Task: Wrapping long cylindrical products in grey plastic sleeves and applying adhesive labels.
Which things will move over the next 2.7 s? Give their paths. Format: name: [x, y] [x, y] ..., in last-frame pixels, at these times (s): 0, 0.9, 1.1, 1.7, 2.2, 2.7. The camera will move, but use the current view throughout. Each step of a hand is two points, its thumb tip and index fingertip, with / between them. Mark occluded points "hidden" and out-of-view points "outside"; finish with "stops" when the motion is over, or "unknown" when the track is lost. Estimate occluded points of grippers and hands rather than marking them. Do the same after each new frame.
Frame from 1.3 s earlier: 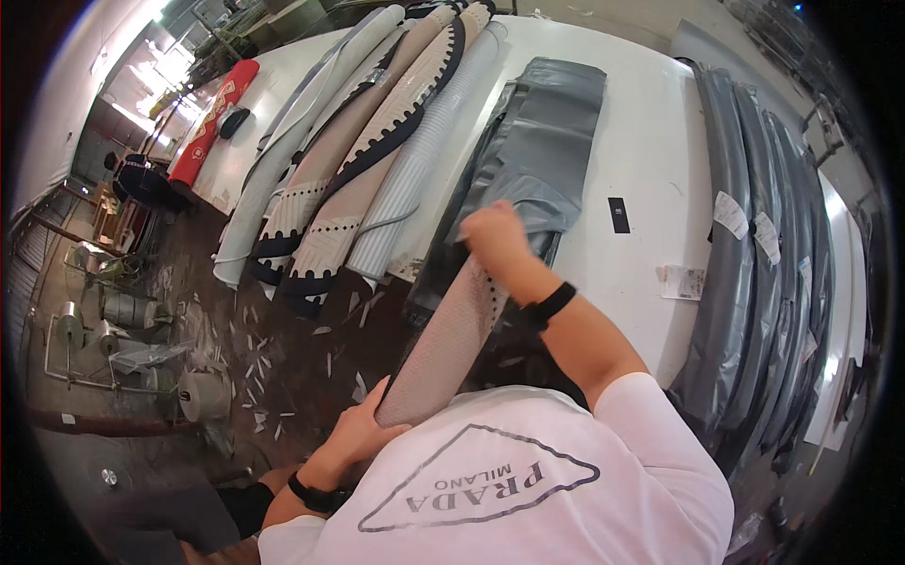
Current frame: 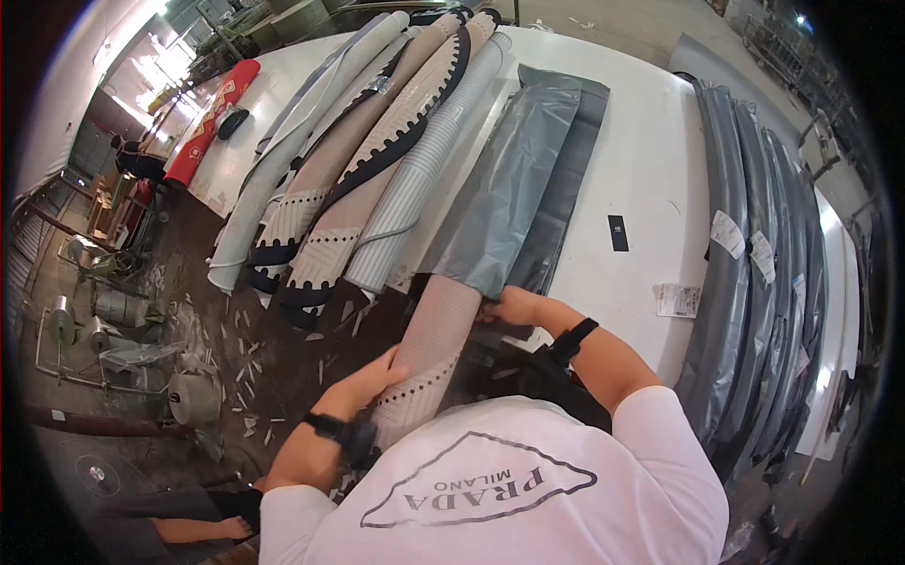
beige rolled mat with navy trim: [441, 314] [467, 303] [468, 304] [452, 297] [445, 296] [441, 298]
left hand: [410, 379]/[413, 354] [439, 358]/[437, 333] [440, 359]/[438, 334] [409, 340]/[433, 331] [396, 338]/[421, 335] [392, 343]/[420, 343]
right hand: [483, 308]/[490, 317] [539, 301]/[544, 294] [536, 303]/[534, 293] [506, 356]/[511, 343] [538, 318]/[535, 304] [519, 268]/[517, 253]

